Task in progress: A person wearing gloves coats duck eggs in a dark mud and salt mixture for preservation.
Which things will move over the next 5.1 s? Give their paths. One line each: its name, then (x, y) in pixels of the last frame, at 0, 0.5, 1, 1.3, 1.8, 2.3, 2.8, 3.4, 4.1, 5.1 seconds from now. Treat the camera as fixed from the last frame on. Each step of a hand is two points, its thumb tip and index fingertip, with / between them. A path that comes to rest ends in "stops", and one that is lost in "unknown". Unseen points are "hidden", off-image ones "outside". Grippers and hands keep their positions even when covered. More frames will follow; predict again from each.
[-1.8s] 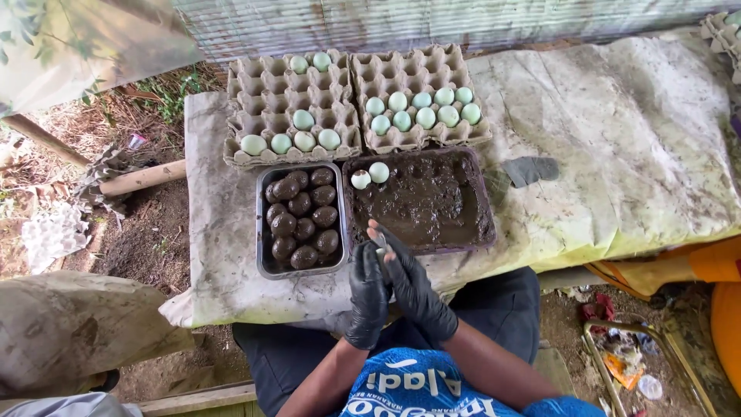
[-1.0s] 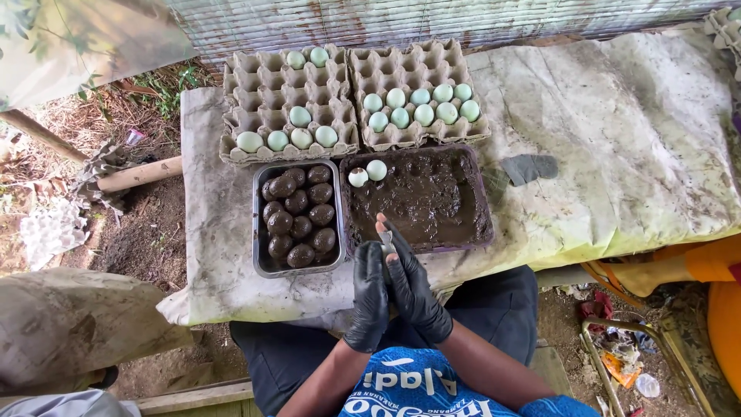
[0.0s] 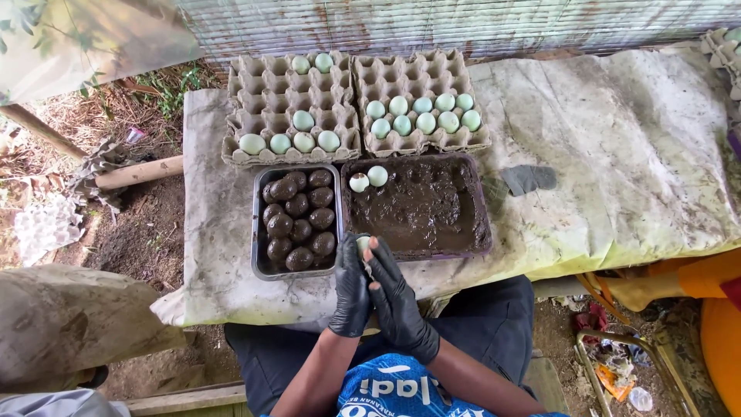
pale blue-green duck egg: (364, 247) hidden hidden hidden hidden (362, 249) (370, 262) (374, 267) (378, 272) (364, 251)
small grey sandpaper piece: (368, 268) (382, 258) (374, 262) (386, 241) (379, 251) (367, 276) (390, 258) (376, 255) (387, 236) (367, 276)
left hand: (350, 245)/(362, 240) (372, 250)/(379, 240) (360, 246)/(370, 241) (373, 255)/(373, 244) (367, 254)/(367, 244) (349, 241)/(358, 241) (383, 245)/(380, 249) (364, 247)/(371, 255) (378, 264)/(357, 246) (352, 241)/(361, 246)
right hand: (375, 280)/(367, 247) (383, 265)/(372, 239) (378, 270)/(367, 240) (389, 258)/(382, 226) (380, 265)/(373, 236) (370, 282)/(363, 250) (386, 264)/(380, 236) (380, 265)/(367, 238) (389, 243)/(378, 225) (370, 288)/(360, 258)

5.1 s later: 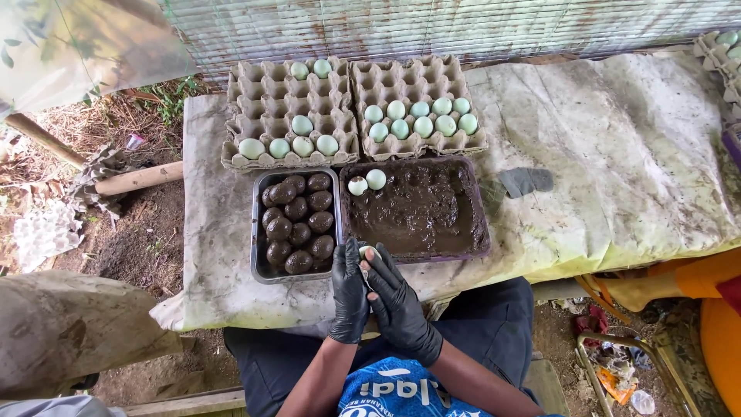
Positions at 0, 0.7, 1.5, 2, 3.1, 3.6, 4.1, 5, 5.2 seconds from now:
pale blue-green duck egg: (364, 254) (368, 257) (371, 268) (373, 275) (358, 263) (378, 273) (375, 270) (383, 282) (364, 254)
small grey sandpaper piece: (366, 278) (375, 265) (383, 246) (375, 253) (390, 258) (382, 246) (383, 254) (391, 252) (371, 273)
left hand: (351, 244)/(360, 248) (357, 243)/(365, 247) (374, 255)/(378, 255) (349, 248)/(353, 243) (338, 244)/(358, 240) (358, 242)/(358, 225) (360, 241)/(364, 247) (379, 249)/(382, 254) (356, 243)/(364, 246)
right hand: (369, 290)/(359, 261) (378, 277)/(370, 247) (388, 257)/(373, 234) (381, 267)/(366, 242) (397, 267)/(381, 246) (389, 255)/(370, 238) (384, 264)/(377, 238) (385, 263)/(375, 237) (375, 283)/(368, 251)

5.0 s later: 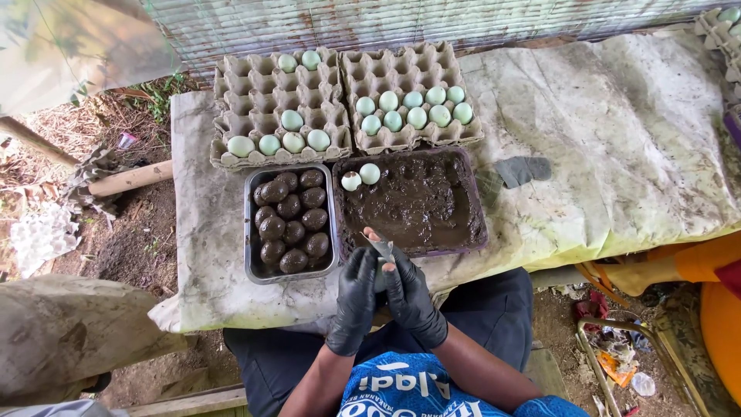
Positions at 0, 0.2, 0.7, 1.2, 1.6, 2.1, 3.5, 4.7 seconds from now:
pale blue-green duck egg: (379, 279) (358, 251) hidden hidden hidden hidden (361, 256) (365, 269)
small grey sandpaper piece: (383, 250) (364, 272) (383, 249) (376, 263) (363, 276) (373, 270) (388, 270) (384, 272)
left hand: (373, 246)/(376, 251) (349, 240)/(358, 243) (391, 261)/(377, 253) (355, 252)/(373, 251) (345, 245)/(357, 238) (354, 251)/(364, 243) (352, 243)/(358, 237) (374, 259)/(373, 256)
right hand: (378, 262)/(367, 235) (368, 282)/(361, 250) (383, 262)/(366, 237) (379, 276)/(368, 246) (371, 290)/(359, 256) (379, 282)/(368, 251) (391, 285)/(386, 261) (384, 286)/(377, 250)

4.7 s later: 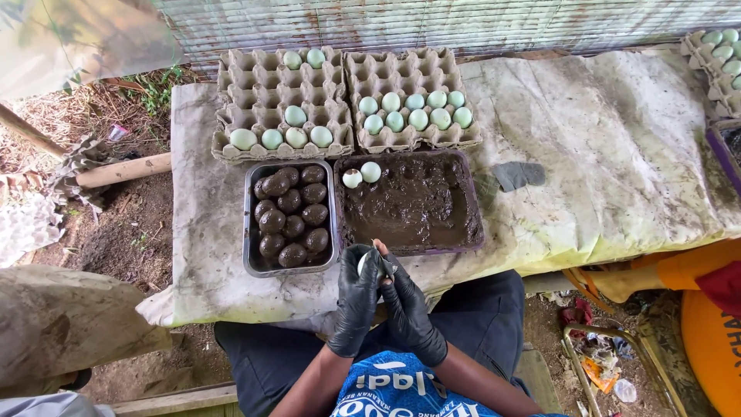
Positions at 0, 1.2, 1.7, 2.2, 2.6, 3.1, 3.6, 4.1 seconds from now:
pale blue-green duck egg: (366, 265) (358, 258) hidden hidden hidden hidden (383, 281) hidden
small grey sandpaper piece: (387, 266) (386, 263) (389, 249) (377, 268) (383, 265) (370, 284) (386, 250) (376, 266)
left hand: (375, 256)/(374, 253) (346, 244)/(351, 241) (384, 265)/(388, 262) (361, 256)/(373, 249) (367, 262)/(371, 246) (352, 252)/(358, 241) (368, 256)/(371, 237) (360, 250)/(367, 248)
right hand: (387, 280)/(380, 246) (390, 276)/(374, 254) (393, 262)/(379, 240) (386, 280)/(377, 249) (382, 278)/(369, 251) (373, 292)/(362, 260) (392, 267)/(373, 241) (381, 277)/(373, 245)

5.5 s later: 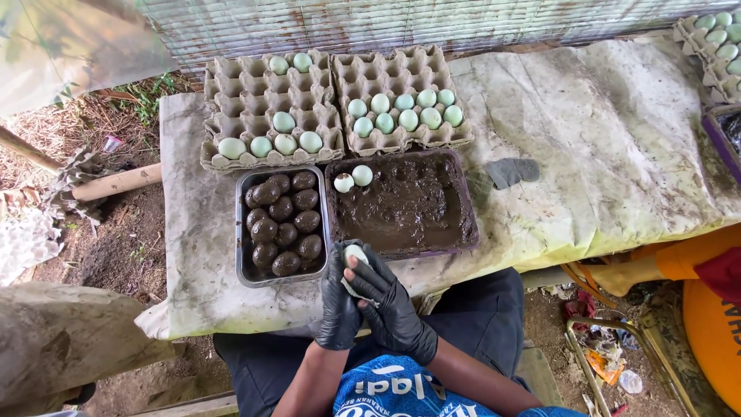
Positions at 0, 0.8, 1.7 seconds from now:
small grey sandpaper piece: (354, 290) (359, 282) (383, 264)
left hand: (337, 252)/(352, 246) (355, 248)/(358, 247) (348, 239)/(354, 241)
right hand: (364, 298)/(347, 269) (367, 288)/(356, 258) (375, 267)/(368, 251)

